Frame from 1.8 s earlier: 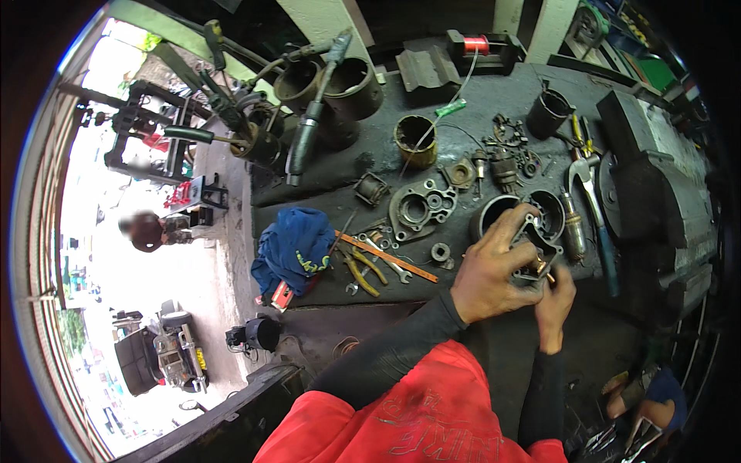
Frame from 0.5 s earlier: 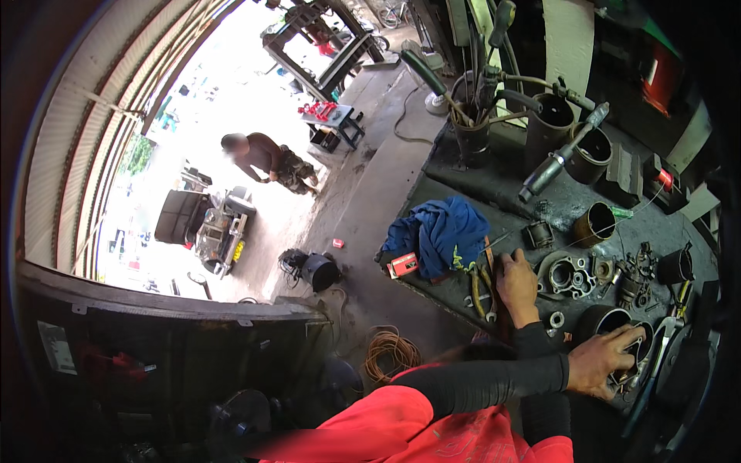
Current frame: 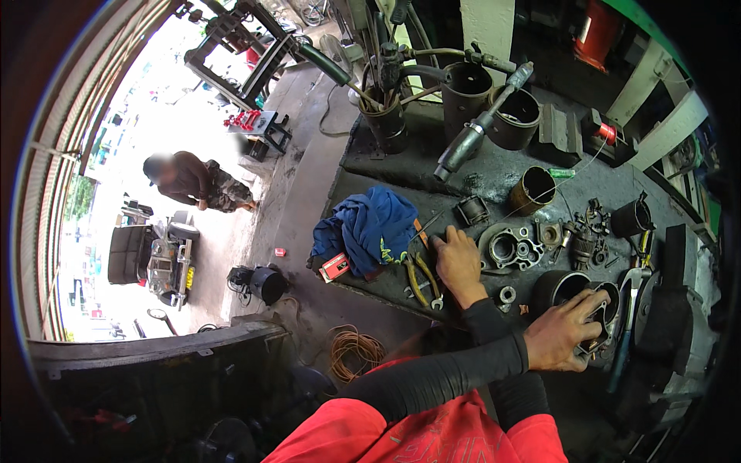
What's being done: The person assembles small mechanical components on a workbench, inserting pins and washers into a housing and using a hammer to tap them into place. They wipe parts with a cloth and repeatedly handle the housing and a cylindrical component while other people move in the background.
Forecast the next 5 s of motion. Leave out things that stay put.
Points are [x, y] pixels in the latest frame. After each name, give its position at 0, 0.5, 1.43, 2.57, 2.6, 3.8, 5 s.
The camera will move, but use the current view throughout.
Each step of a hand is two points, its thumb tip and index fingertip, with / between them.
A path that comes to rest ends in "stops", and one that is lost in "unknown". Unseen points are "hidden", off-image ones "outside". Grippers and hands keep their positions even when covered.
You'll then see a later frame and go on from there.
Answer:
left hand: [579, 360]/[584, 338] [570, 357]/[581, 331] [563, 342]/[574, 330] [559, 348]/[570, 331] [558, 346]/[568, 331] [564, 348]/[573, 331] [566, 354]/[575, 336]
right hand: [439, 248]/[438, 246] [436, 245]/[432, 238] [572, 357]/[587, 351] [567, 354]/[578, 350] [566, 353]/[576, 349] [566, 356]/[580, 346] [575, 358]/[573, 350]

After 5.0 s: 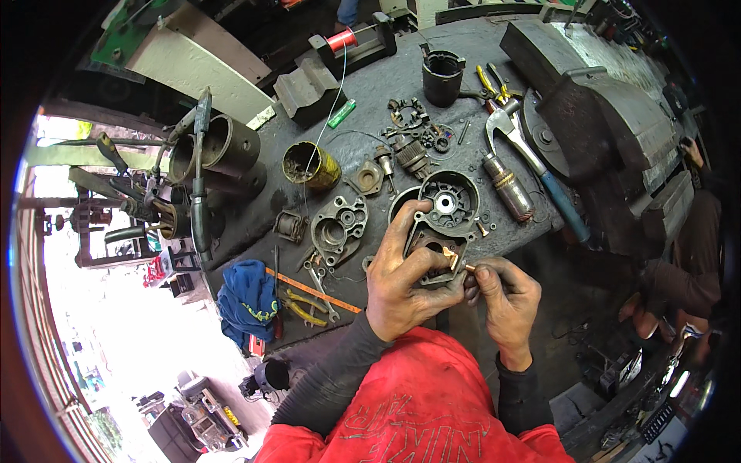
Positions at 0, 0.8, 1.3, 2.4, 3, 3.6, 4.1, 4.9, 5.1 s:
cast metal starter housing: [442, 226] [441, 225] [441, 225] [425, 218] [430, 224] [442, 224] [450, 221] [445, 224] [444, 223]
small metal nut: [474, 270] [476, 270] [474, 269] [448, 266] [458, 266] [469, 263] [484, 259] [469, 257] [468, 260]
left hand: [457, 279]/[442, 261] [456, 281]/[444, 260] [455, 281]/[442, 260] [431, 274]/[416, 259] [437, 274]/[430, 254] [453, 284]/[448, 258] [457, 281]/[453, 254] [447, 283]/[451, 256] [444, 284]/[449, 256]
right hand: [475, 273]/[471, 264] [468, 257]/[459, 287] [475, 262]/[474, 265] [447, 289]/[452, 272] [463, 282]/[462, 262] [473, 249]/[466, 260] [486, 255]/[472, 259] [475, 249]/[467, 272] [471, 259]/[471, 263]

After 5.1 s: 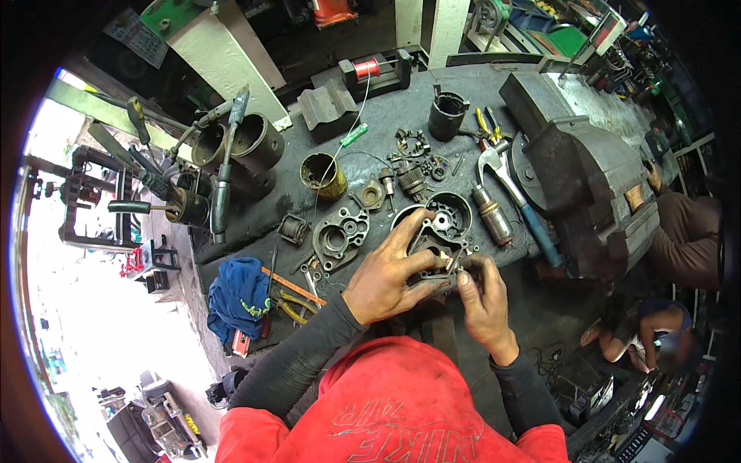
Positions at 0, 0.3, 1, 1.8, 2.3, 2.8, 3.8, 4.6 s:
cast metal starter housing: [440, 235] [441, 235] [442, 237] [442, 236] [446, 238] [454, 231] [456, 230] [452, 220]
silver combination wrench: hidden hidden hidden hidden hidden [307, 259] [307, 259] [344, 257]
worn yellow-handled pliers: [291, 304] [291, 304] [291, 304] [291, 304] [291, 304] [291, 304] [297, 302] [284, 263]
left hand: [436, 287]/[442, 263] [432, 289]/[442, 262] [431, 291]/[442, 262] [431, 288]/[441, 262] [441, 285]/[446, 261] [462, 277]/[462, 255] [463, 274]/[464, 258] [463, 264]/[467, 242]
right hand: [461, 267]/[459, 272] [467, 259]/[452, 277] [464, 255]/[449, 272] [456, 268]/[454, 278] [422, 316]/[418, 315] [340, 337]/[329, 327] [322, 335]/[318, 327] [352, 252]/[349, 256]

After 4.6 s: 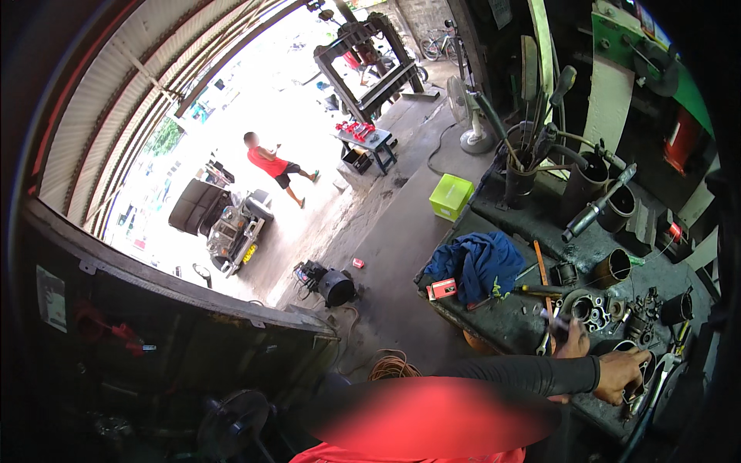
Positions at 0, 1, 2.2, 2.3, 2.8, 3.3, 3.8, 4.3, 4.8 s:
silver combination wrench: [556, 321] [597, 444] [651, 402] [623, 433] [646, 406] [638, 392] [596, 436] [601, 437] [620, 430]
right hand: [569, 326]/[562, 324] [609, 425]/[615, 422] [649, 394]/[641, 403] [628, 415]/[628, 416] [652, 394]/[643, 401] [644, 388]/[635, 394] [616, 417]/[629, 410] [615, 420]/[625, 416] [627, 414]/[628, 414]

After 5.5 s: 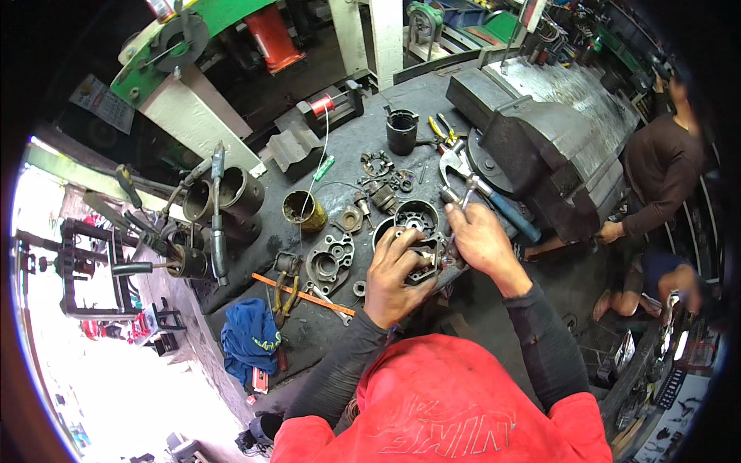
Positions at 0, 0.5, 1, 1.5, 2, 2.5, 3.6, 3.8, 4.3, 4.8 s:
silver combination wrench: [462, 208] [482, 292] [484, 257] [473, 291] [480, 224] [471, 292] [507, 271] [506, 288] [498, 277] [469, 253]
small metal nut: hidden hidden hidden hidden [450, 261] [451, 258] [444, 261] [444, 261] [431, 267] hidden
left hand: [431, 274]/[421, 261] [439, 277]/[431, 260] [443, 272]/[428, 265] [443, 270]/[432, 250] [444, 272]/[433, 258] [443, 270]/[432, 254] [438, 269]/[404, 231] [442, 267]/[389, 225] [424, 274]/[398, 216] [446, 288]/[434, 235]
right hand: [453, 204]/[461, 228] [467, 276]/[464, 269] [457, 241]/[459, 243] [463, 262]/[460, 261] [461, 224]/[460, 230] [466, 269]/[459, 264] [477, 257]/[481, 268] [485, 297]/[486, 282] [498, 282]/[494, 264] [469, 260]/[457, 250]

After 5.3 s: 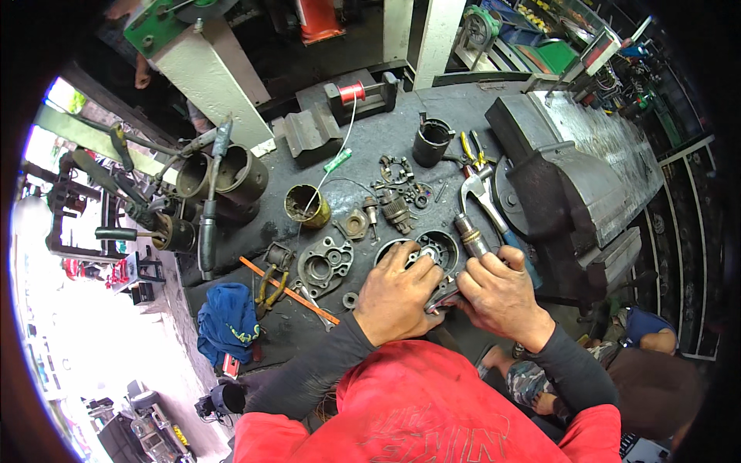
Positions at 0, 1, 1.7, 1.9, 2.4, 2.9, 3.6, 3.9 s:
cast metal starter housing: [428, 266] [431, 269] [413, 275] [413, 279] [414, 274] [417, 273] [413, 264] [413, 264]
silver combination wrench: [457, 296] [460, 301] [507, 215] [502, 203] hidden hidden hidden hidden
copper contact bolt: hidden hidden hidden hidden hidden [447, 279] [483, 292] [461, 318]
left hand: [435, 311]/[438, 278] [430, 308]/[429, 259] [407, 319]/[402, 255] [383, 309]/[399, 249] [408, 282]/[382, 235] [405, 281]/[408, 223] [426, 300]/[413, 273] [463, 333]/[454, 313]
right hand: [459, 296]/[469, 288] [473, 298]/[478, 290] [514, 231]/[512, 211] [515, 220]/[511, 200] [484, 259]/[482, 247] [451, 289]/[452, 279] [480, 306]/[487, 294] [466, 337]/[469, 323]

